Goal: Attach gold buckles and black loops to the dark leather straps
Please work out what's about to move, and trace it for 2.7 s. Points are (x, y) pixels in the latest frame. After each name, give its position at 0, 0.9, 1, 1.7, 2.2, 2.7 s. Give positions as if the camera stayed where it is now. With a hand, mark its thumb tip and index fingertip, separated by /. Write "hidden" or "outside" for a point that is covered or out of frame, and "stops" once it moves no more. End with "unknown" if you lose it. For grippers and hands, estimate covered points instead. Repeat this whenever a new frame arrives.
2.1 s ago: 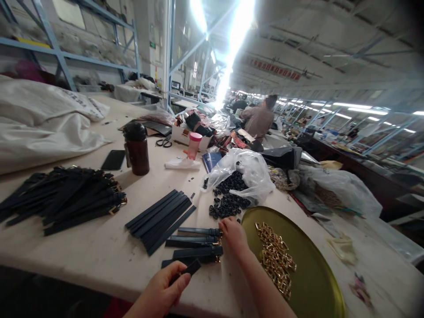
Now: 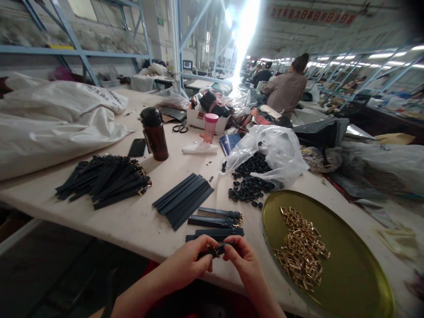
dark leather strap with gold buckle: (213, 251) (216, 252) (216, 253) (214, 263) stops
left hand: (212, 261)/(221, 255) (213, 259)/(216, 257) (214, 260)/(220, 252) (216, 274)/(227, 255) (218, 278)/(227, 255) (215, 278)/(229, 258)
right hand: (224, 246)/(223, 245) (225, 248)/(230, 256) (226, 246)/(233, 253) (221, 255)/(218, 261) stops

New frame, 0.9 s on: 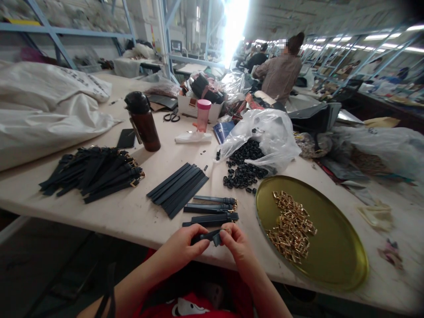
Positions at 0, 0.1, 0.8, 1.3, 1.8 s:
dark leather strap with gold buckle: (211, 236) (211, 236) (209, 246) stops
left hand: (208, 242)/(211, 240) (209, 243)/(214, 235) (212, 255)/(221, 238) (213, 258)/(222, 237) (210, 258)/(223, 240)
right hand: (220, 232)/(224, 238) (220, 229)/(227, 235) (216, 238)/(213, 243) stops

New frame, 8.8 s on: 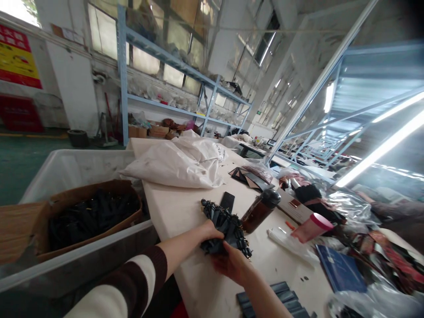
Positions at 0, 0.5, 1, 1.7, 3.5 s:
bunch of buckled dark straps: (226, 230) (226, 235) (226, 244) (212, 240) hidden
right hand: (222, 244)/(218, 251) (230, 254)/(225, 229) (222, 262)/(211, 230) (216, 253)/(204, 246) unknown

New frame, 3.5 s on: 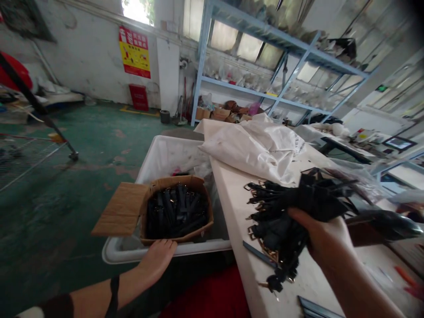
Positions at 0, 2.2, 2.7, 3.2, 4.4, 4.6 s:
bunch of buckled dark straps: hidden (175, 205) (186, 198) stops
small bunch of buckled straps: hidden (281, 219) (281, 219) hidden (290, 211) (277, 219)
left hand: (169, 250)/(176, 249) (206, 209)/(210, 204) (244, 218)/(243, 212) unknown

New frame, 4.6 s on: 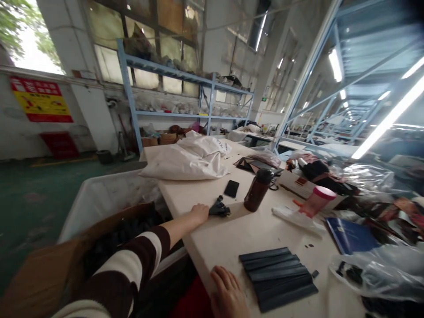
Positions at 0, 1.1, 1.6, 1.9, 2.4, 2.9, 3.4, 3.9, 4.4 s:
small bunch of buckled straps: (218, 209) (93, 218) hidden hidden hidden hidden hidden hidden hidden
plain dark leather strap: hidden hidden hidden hidden hidden (313, 305) outside outside outside
left hand: (207, 216)/(205, 211) (121, 225)/(124, 219) (119, 257)/(131, 254) (126, 258)/(142, 248) (256, 301)/(268, 299) (299, 317)/(294, 315) outside outside outside
right hand: (219, 293)/(210, 273) (216, 298)/(211, 278) (214, 297)/(209, 277) (215, 297)/(209, 274) outside outside outside outside outside

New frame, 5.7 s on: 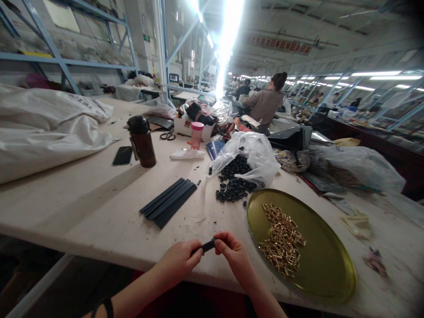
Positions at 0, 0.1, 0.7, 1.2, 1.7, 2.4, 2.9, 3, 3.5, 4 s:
plain dark leather strap: (204, 248) (209, 246) (209, 228) (208, 229) (208, 229) (207, 230) (204, 236) (201, 240) (190, 243) (191, 239)
heap of gold buckles: (282, 239) (282, 239) (281, 235) (273, 223) (262, 218) (265, 231) stops
gold buckle: hidden hidden hidden hidden hidden hidden (209, 241) (206, 245) (201, 248) (197, 250)
left hand: (206, 251)/(204, 261) (208, 250)/(208, 253) (206, 230)/(208, 230) (205, 233)/(208, 232) (206, 232)/(207, 232) (205, 233)/(205, 242) (207, 243)/(208, 241) (201, 248)/(202, 248) (197, 249)/(194, 255) (197, 243)/(193, 255)
right hand: (216, 240)/(214, 239) (213, 244)/(212, 243) (287, 260)/(293, 243) (294, 228)/(295, 221) (268, 208)/(265, 203) (259, 210)/(260, 212) (208, 245)/(207, 245) (203, 247)/(205, 248) (195, 255)/(197, 257) (193, 256)/(192, 267)

